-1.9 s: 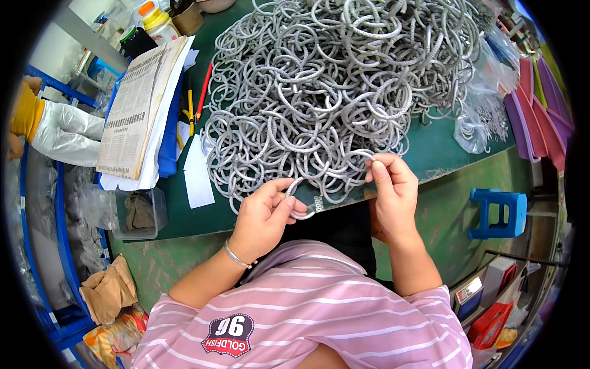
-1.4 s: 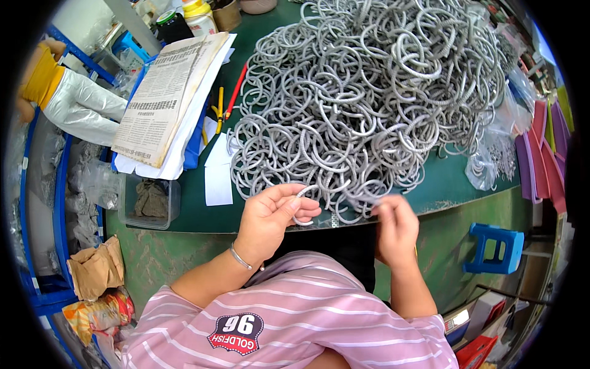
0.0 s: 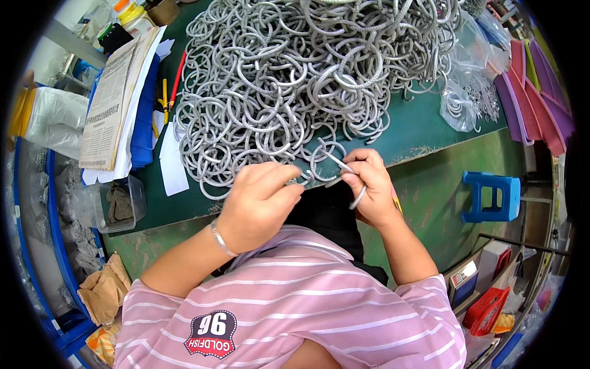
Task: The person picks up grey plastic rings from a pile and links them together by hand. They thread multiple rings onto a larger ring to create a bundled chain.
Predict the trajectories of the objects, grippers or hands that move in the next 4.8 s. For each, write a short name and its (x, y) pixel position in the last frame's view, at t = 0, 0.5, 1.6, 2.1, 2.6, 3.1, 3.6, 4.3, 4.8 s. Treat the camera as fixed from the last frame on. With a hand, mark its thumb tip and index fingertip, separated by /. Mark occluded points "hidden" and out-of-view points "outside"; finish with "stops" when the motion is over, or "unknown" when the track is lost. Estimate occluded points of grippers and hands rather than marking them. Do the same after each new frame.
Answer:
bunch of grey plastic rings: (350, 183) (334, 193) (369, 161) (342, 178) (335, 167) (388, 164) (310, 190) (315, 181) (384, 203)
linked grey plastic rings: (304, 177) (308, 188) (303, 187) (308, 185) (315, 184) (307, 176) (253, 158) hidden hidden
left hand: (288, 196)/(296, 183) (296, 204)/(302, 193) (288, 184)/(292, 174) (308, 210)/(303, 178) (309, 194)/(311, 181) (299, 192)/(291, 180) (266, 163)/(249, 145) (298, 174)/(303, 134) (308, 187)/(312, 172)
right hand: (340, 178)/(345, 172) (335, 193)/(336, 185) (379, 130)/(373, 123) (344, 169)/(360, 139) (325, 153)/(342, 135) (395, 154)/(402, 145) (315, 183)/(309, 166) (297, 176)/(296, 167) (378, 193)/(375, 195)

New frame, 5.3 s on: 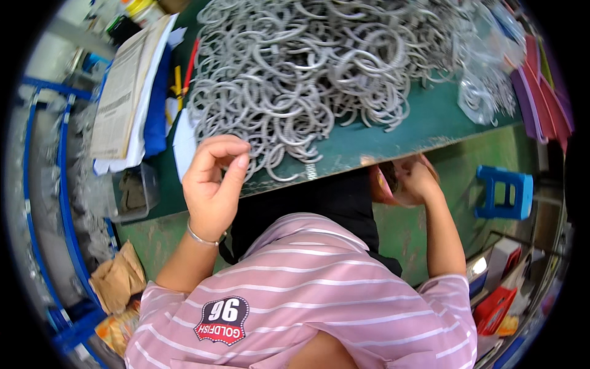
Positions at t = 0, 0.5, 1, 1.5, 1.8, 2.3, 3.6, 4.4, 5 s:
bunch of grey plastic rings: hidden hidden (321, 99) (335, 124) (361, 130) (379, 73) hidden (286, 119) (290, 111)
grey plastic ring: hidden hidden (221, 92) (241, 147) (239, 151) (237, 159) (252, 169) (255, 166) (239, 169)
left hand: (245, 159)/(244, 149) (238, 172)/(223, 144) (223, 95)/(218, 92) (237, 150)/(235, 139) (230, 157)/(228, 148) (229, 168)/(227, 160) (248, 186)/(246, 187) (245, 172)/(245, 156) (236, 168)/(238, 163)
right hand: (398, 174)/(403, 171) (300, 158)/(302, 149) (336, 108)/(338, 102) (336, 116)/(336, 100) (361, 89)/(335, 60) (384, 81)/(380, 71) (292, 124)/(289, 123) (296, 112)/(288, 106) (297, 112)/(294, 105)

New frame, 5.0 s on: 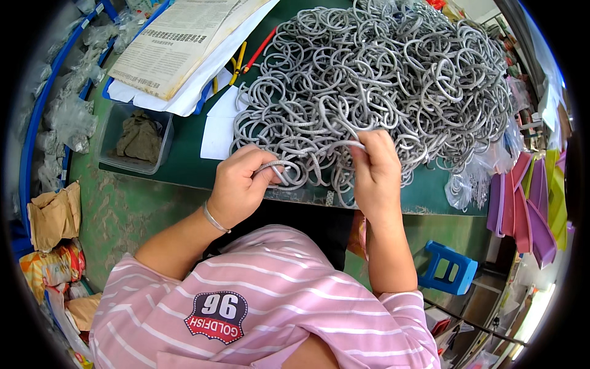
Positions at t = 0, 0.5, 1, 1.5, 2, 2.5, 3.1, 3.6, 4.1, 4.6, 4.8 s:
bunch of grey plastic rings: (347, 146) (363, 154) (389, 211) (373, 216) (354, 220) (345, 196) (340, 193) (342, 198) (388, 223) (400, 228) (393, 230)
grey plastic ring: (275, 172) (265, 172) (260, 175) (258, 174) (259, 172) hidden hidden hidden hidden hidden hidden
left hand: (272, 169)/(277, 166) (266, 170)/(269, 168) (255, 177)/(258, 171) (256, 172)/(257, 162) (250, 172)/(256, 153) (276, 177)/(275, 165) (276, 181)/(275, 163) (286, 194)/(280, 159) (317, 185)/(318, 156) (331, 156)/(331, 147) (333, 148)/(327, 141)
right hand: (351, 150)/(353, 144) (366, 153)/(363, 148) (379, 189)/(384, 181) (373, 207)/(370, 203) (347, 198)/(370, 202) (348, 183)/(358, 179) (336, 188)/(337, 185) (347, 195)/(341, 189) (376, 222)/(391, 220) (414, 223)/(400, 220) (403, 224)/(393, 223)

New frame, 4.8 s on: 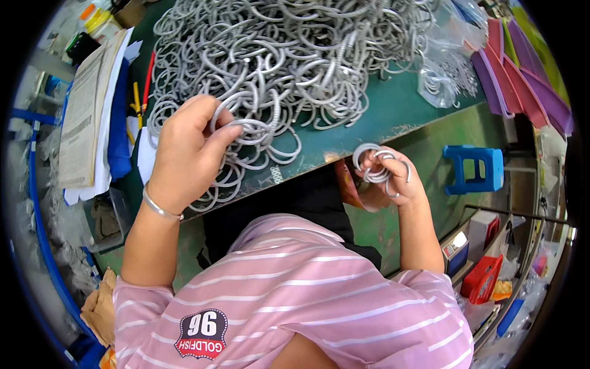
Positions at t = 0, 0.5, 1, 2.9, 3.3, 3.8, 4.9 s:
bunch of grey plastic rings: hidden hidden hidden (289, 152) (297, 145) (306, 149) (310, 155)
grey plastic ring: (234, 114) (240, 108) (250, 108) (201, 107) (215, 120) hidden hidden
left hand: (234, 131)/(221, 129) (232, 123)/(232, 112) (245, 112)/(241, 104) (185, 112)/(184, 104) (197, 125)/(201, 116) (281, 158)/(283, 135) (240, 191)/(232, 189)
right hand: (385, 157)/(375, 160) (369, 169)/(370, 158) (307, 177)/(311, 166) (283, 148)/(283, 139) (302, 144)/(292, 137) (306, 141)/(299, 133) (308, 139)/(310, 140)

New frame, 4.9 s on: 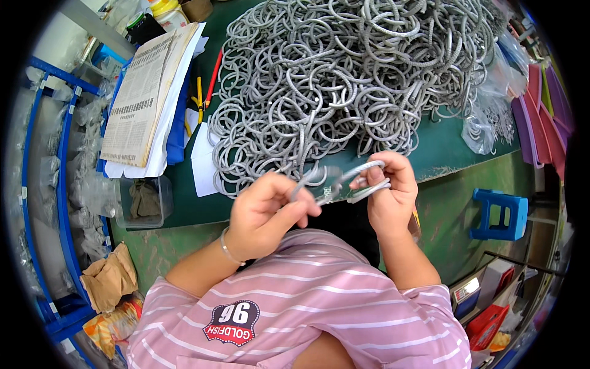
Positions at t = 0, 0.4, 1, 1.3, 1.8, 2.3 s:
bunch of grey plastic rings: (365, 183) (317, 180) (370, 194) (329, 167) (346, 159) (338, 147)
grey plastic ring: (309, 186) (244, 136) (279, 139) hidden hidden hidden
left hand: (301, 204)/(294, 200) (253, 132)/(258, 127) (287, 134)/(277, 131) (299, 143)/(286, 153) (309, 141)/(303, 154) (306, 147)/(308, 151)
right hand: (365, 168)/(368, 170) (302, 169)/(317, 167) (354, 163)/(371, 172) (310, 150)/(314, 148) (330, 144)/(327, 143) (334, 138)/(329, 140)

